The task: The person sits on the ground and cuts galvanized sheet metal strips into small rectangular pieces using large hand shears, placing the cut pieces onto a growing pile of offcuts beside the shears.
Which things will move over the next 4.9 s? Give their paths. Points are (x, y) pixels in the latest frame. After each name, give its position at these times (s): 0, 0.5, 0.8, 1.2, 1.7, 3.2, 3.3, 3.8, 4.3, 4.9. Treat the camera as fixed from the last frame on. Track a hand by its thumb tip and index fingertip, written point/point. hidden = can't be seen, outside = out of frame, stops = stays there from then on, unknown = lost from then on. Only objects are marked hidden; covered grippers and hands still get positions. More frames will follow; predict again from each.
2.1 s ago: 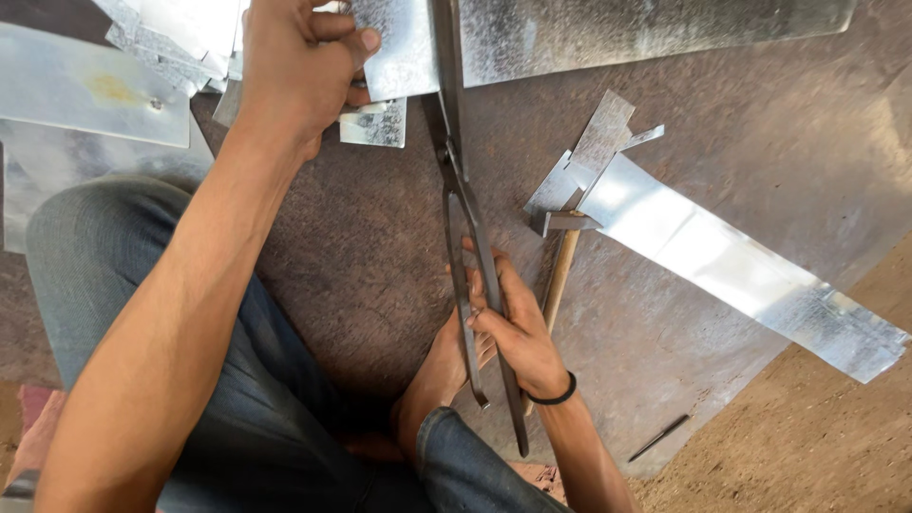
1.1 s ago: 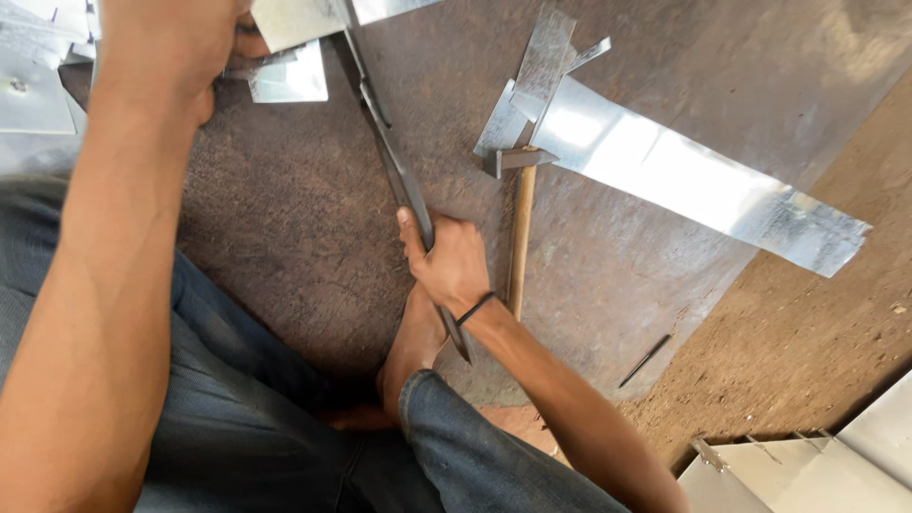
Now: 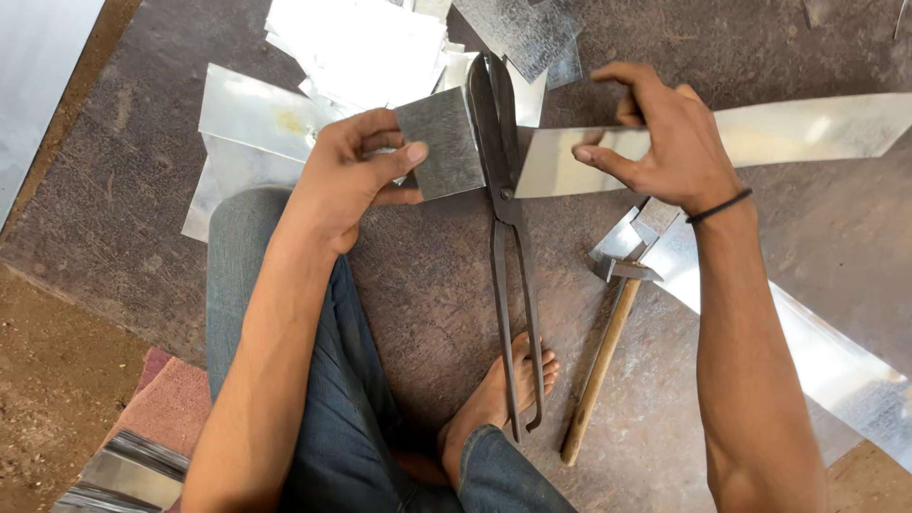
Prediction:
large iron hand shears: (507, 217) (507, 217) (507, 217) (507, 217) (507, 217) (538, 221) (537, 221) (540, 216) (521, 219) (514, 230)
mottled galvanized metal strip: (720, 143) (623, 175) (624, 175) (622, 177) (625, 172) (672, 116) (673, 118) (674, 111) (680, 112) (704, 118)
small rectangular metal template: (440, 144) (445, 211) (457, 214) (460, 216) (457, 202) (514, 112) (515, 114) (518, 109) (490, 88) (374, 28)
left hand: (420, 148)/(413, 124) (426, 210)/(426, 195) (439, 217)/(441, 204) (441, 220)/(442, 208) (440, 204)/(443, 185) (494, 99)/(478, 115) (494, 99)/(476, 127) (503, 94)/(488, 114) (464, 70)/(467, 50) (350, 27)/outside
right hand: (577, 162)/(604, 79) (467, 249)/(480, 184) (467, 260)/(476, 205) (471, 259)/(481, 201) (470, 263)/(496, 220) (535, 360)/(540, 332) (536, 361)/(538, 330) (529, 320)/(520, 324) (505, 313)/(514, 323) (585, 163)/(629, 76)

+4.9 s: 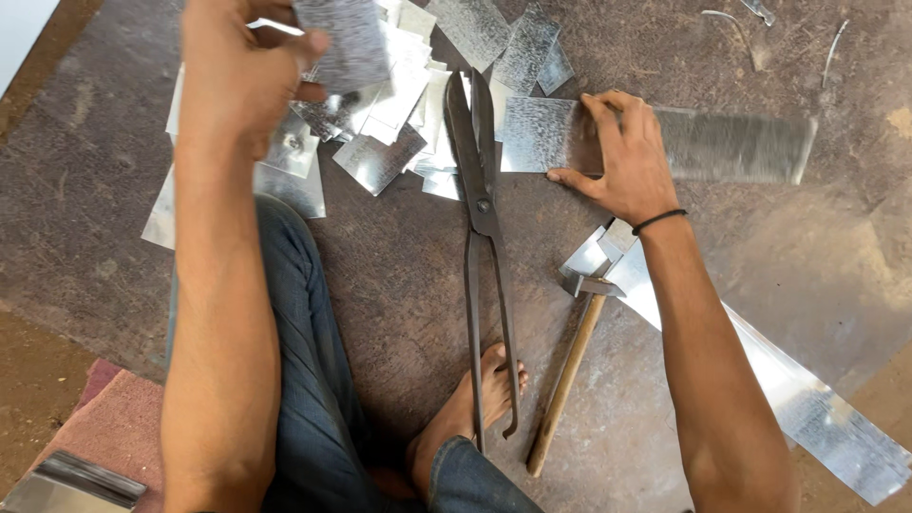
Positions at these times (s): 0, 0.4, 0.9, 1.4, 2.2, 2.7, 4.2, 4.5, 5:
large iron hand shears: (484, 228) (484, 228) (484, 228) (484, 228) (484, 228) (503, 254) (505, 241) (481, 225) (488, 226)
mottled galvanized metal strip: (658, 143) (664, 200) (573, 212) (567, 212) (573, 190) hidden (599, 155) (632, 130) (644, 145)
small rectangular metal template: (345, 43) (406, 147) (405, 207) (427, 222) (432, 179) hidden (482, 148) (379, 100) (331, 58)
left hand: (321, 41)/(314, 11) (383, 153)/(390, 132) (387, 213)/(385, 198) (410, 222)/(415, 207) (417, 175)/(411, 141) unknown
right hand: (550, 181)/(591, 101) (595, 163)/(606, 168) (446, 260)/(464, 208) (439, 269)/(455, 231) (448, 303)/(488, 271) (512, 388)/(511, 351) (494, 314)/(492, 326) (495, 313)/(510, 319) (553, 186)/(580, 96)

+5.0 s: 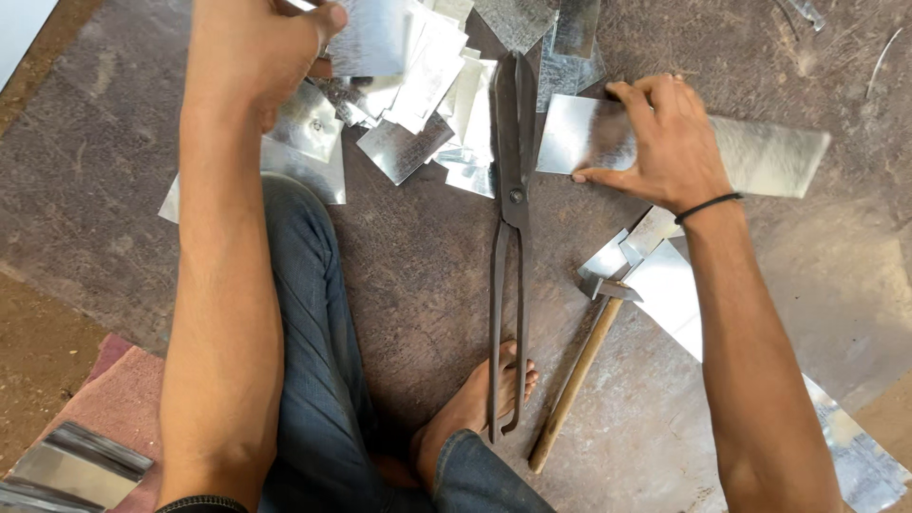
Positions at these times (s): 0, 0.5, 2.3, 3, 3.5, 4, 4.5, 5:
large iron hand shears: (514, 218) (514, 218) (514, 258) (517, 239) (500, 233) (491, 245) stops
mottled galvanized metal strip: (681, 148) (605, 210) (619, 82) (629, 157) (589, 163) (648, 126) (591, 204) (550, 207)
small rectangular metal template: (365, 34) (419, 136) (484, 72) (504, 136) (482, 133) (457, 133) (430, 133) (431, 201)
left hand: (344, 22)/(326, 4) (398, 149)/(389, 117) (475, 41)/(464, 36) (489, 111)/(479, 127) (470, 99)/(458, 120) unknown
right hand: (580, 185)/(617, 92) (493, 221)/(510, 161) (512, 397)/(511, 331) (508, 347)/(511, 323) (490, 326)/(500, 328) (558, 184)/(601, 87) (506, 187)/(531, 156) (444, 254)/(470, 208)

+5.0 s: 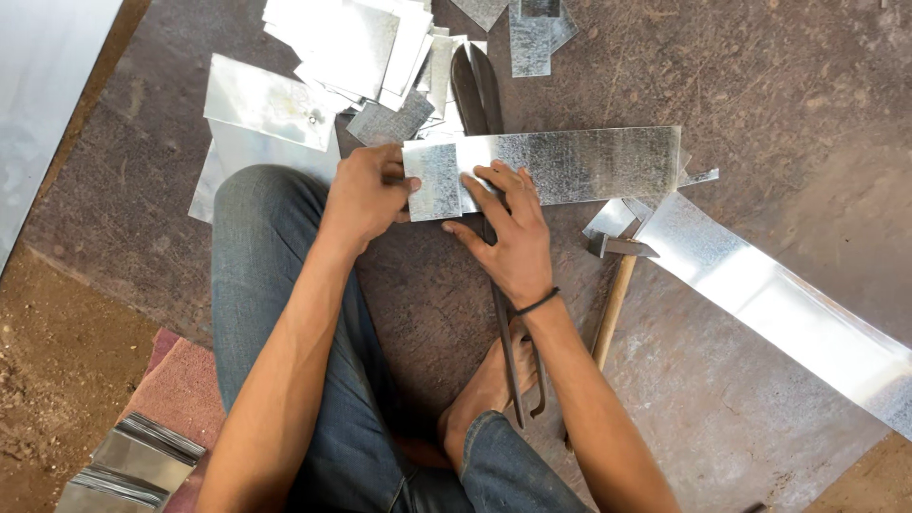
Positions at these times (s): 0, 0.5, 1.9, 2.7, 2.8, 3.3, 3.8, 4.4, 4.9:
large iron hand shears: (490, 228) (490, 228) (525, 215) (510, 211) (502, 214) stops
mottled galvanized metal strip: (544, 168) (544, 167) (588, 100) (561, 121) (606, 106) (615, 89) (525, 176) (526, 173) (538, 111)
small rectangular metal template: (432, 181) (433, 179) (487, 106) (475, 120) (444, 93) (343, 39) (421, 126) (437, 188) (440, 121)
left hand: (413, 181)/(418, 164) (417, 178)/(418, 173) (471, 79)/(470, 83) (445, 86)/(444, 98) (408, 70)/(410, 76) (309, 23)/outside (398, 128)/(398, 109) (421, 189)/(423, 176) (419, 119)/(414, 83)
right hand: (449, 229)/(465, 178) (444, 225)/(460, 185) (534, 344)/(531, 279) (504, 289)/(512, 298) (496, 294)/(517, 291) (566, 143)/(588, 47) (483, 179)/(504, 139) (453, 228)/(465, 185) (470, 271)/(511, 233)

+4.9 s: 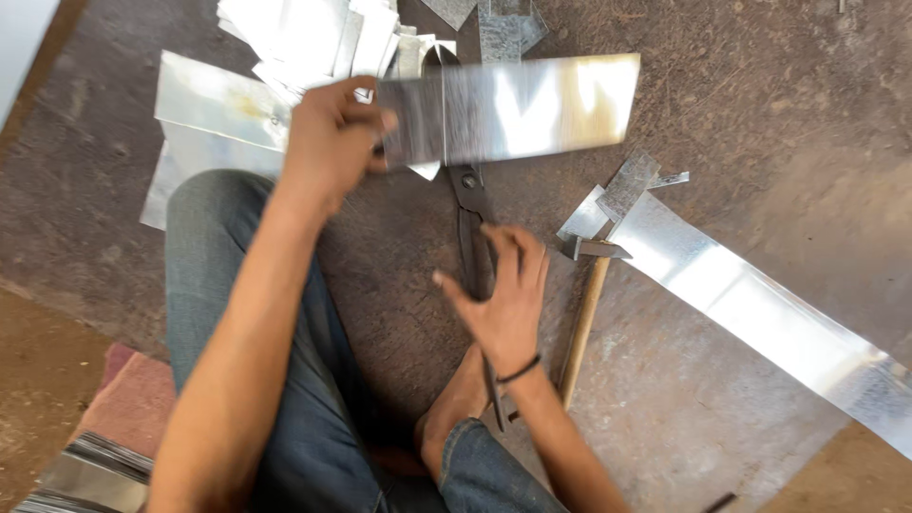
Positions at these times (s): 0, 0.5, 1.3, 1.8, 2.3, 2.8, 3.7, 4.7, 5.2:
large iron hand shears: (472, 207) (500, 218) (491, 214) (473, 200) (473, 200) (473, 200) (496, 215) (498, 215) (474, 213)
mottled galvanized metal strip: (510, 111) (525, 63) (523, 129) (563, 101) (583, 79) (613, 107) (506, 46) (535, 122) (537, 103)
small rectangular metal template: (410, 121) (441, 71) (456, 128) (317, 70) (375, 40) (496, 120) (431, 57) (461, 125) (378, 85)
left hand: (389, 119)/(383, 81) (409, 34)/(408, 43) (428, 92)/(430, 110) (312, 60)/(307, 56) (352, 47)/outside (473, 112)/(478, 102) (414, 21)/(412, 42) (436, 91)/(436, 107) (348, 65)/(344, 77)
right hand: (444, 275)/(486, 235) (508, 347)/(505, 283) (489, 294)/(494, 305) (528, 230)/(546, 231) (663, 77)/(675, 72) (738, 110)/(720, 103) (503, 347)/(506, 282) (493, 301)/(489, 305) (472, 295)/(499, 304)

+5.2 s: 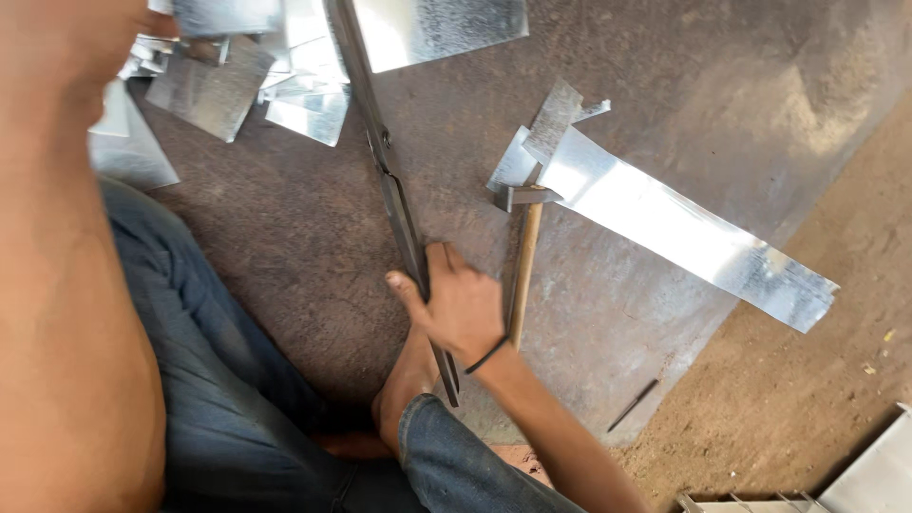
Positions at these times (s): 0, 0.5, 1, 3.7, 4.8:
mottled galvanized metal strip: (439, 29) (459, 21) (553, 57) (399, 68) (466, 30)
small rectangular metal template: (228, 16) (340, 51) (449, 86) (330, 72) (404, 54)
right hand: (402, 263)/(433, 265) (446, 56)/outside (565, 88)/(586, 61) (411, 261)/(423, 269) (518, 26)/(521, 9)

